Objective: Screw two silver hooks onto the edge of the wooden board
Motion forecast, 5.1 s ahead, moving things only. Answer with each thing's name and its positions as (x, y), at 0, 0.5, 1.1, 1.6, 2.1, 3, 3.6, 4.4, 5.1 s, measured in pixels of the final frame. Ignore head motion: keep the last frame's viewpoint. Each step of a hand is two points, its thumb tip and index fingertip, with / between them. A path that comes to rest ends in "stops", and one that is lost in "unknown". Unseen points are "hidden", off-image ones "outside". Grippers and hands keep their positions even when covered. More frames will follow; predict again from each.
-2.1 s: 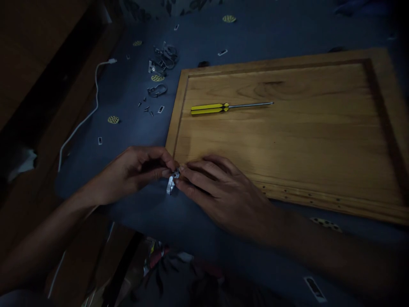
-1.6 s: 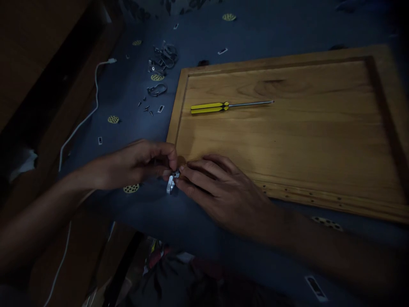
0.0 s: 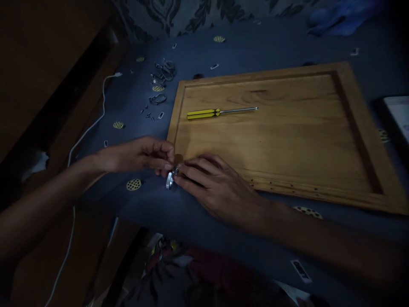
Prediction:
left hand: (178, 171)/(168, 170) (157, 173)/(171, 172) (158, 173)/(171, 171) (178, 176)/(176, 173) (176, 169)/(177, 170) (169, 180)/(173, 174) (169, 182)/(176, 172) (158, 165)/(162, 156) (211, 107)/(214, 102)

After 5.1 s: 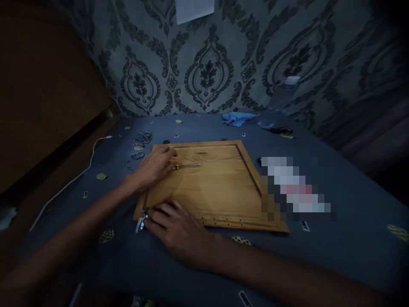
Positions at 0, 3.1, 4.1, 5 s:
yellow and black screwdriver: (178, 166) (119, 210) (121, 198) (120, 199)
left hand: (172, 165)/(175, 161) (124, 209)/(127, 189) (142, 201)/(127, 173) (136, 192)/(120, 173)
right hand: (149, 230)/(144, 222) (153, 226)/(145, 222) (153, 226)/(144, 222) (150, 234)/(140, 229)

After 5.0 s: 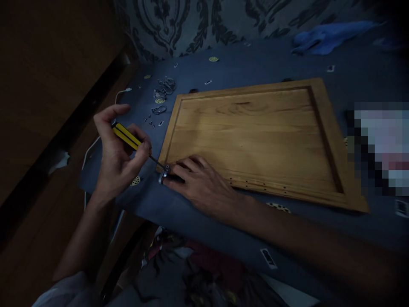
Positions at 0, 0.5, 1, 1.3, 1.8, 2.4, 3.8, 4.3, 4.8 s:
yellow and black screwdriver: (137, 145) (140, 144) (134, 143) (132, 144) (137, 144) (135, 145) hidden hidden (138, 136)
left hand: (155, 141)/(135, 116) (160, 141)/(135, 115) (159, 154)/(129, 108) (155, 155)/(130, 112) (155, 159)/(137, 111) (147, 153)/(132, 115) unknown

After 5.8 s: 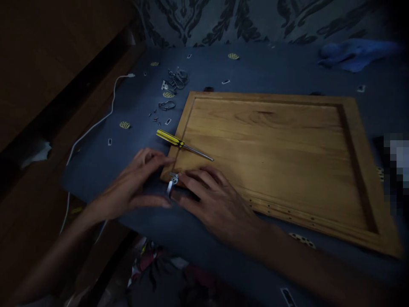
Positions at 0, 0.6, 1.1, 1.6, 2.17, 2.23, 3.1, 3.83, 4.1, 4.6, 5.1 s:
yellow and black screwdriver: (181, 144) (181, 144) (181, 144) (181, 144) (180, 143) (182, 141) (190, 168) (191, 168) (191, 167) (191, 168) (188, 158)
left hand: (172, 195)/(177, 159) (174, 201)/(179, 174) (172, 197)/(177, 174) (172, 195)/(178, 174) (174, 198)/(177, 174) (174, 198)/(178, 174) (173, 198)/(177, 175) (164, 199)/(174, 185) (165, 200)/(174, 185) (166, 197)/(174, 187) (167, 196)/(175, 190)
right hand: (182, 198)/(172, 192) (180, 198)/(174, 194) (176, 231)/(165, 225) (165, 246)/(160, 248) (185, 148)/(174, 143) (188, 147)/(176, 143) (183, 174)/(191, 177) (183, 174)/(192, 177) (183, 174)/(193, 177) (184, 175)/(193, 178) (172, 166)/(191, 174)

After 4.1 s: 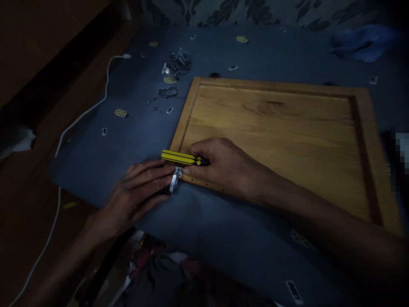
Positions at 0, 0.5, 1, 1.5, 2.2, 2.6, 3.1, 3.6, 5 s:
yellow and black screwdriver: (195, 160) (195, 161) (195, 150) (220, 121) (208, 132) (202, 140) (150, 144) (149, 140) (180, 122)
right hand: (187, 168)/(197, 171) (187, 168)/(198, 172) (177, 159)/(198, 168) (192, 126)/(195, 143) (184, 146)/(188, 154) (179, 151)/(185, 159) (138, 162)/(143, 155) (132, 161)/(165, 149) (126, 115)/(181, 125)

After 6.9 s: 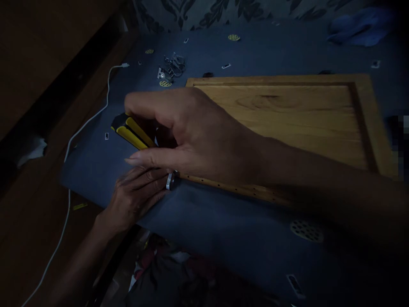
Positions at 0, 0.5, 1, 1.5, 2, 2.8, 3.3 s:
yellow and black screwdriver: (142, 142) (144, 138) (165, 124) (165, 127) (160, 132) (170, 119) (167, 128)
right hand: (120, 157)/(148, 146) (125, 146)/(150, 151) (130, 120)/(172, 128) (135, 129)/(167, 133) (137, 138)/(161, 141) (134, 118)/(173, 129) (128, 128)/(174, 135)

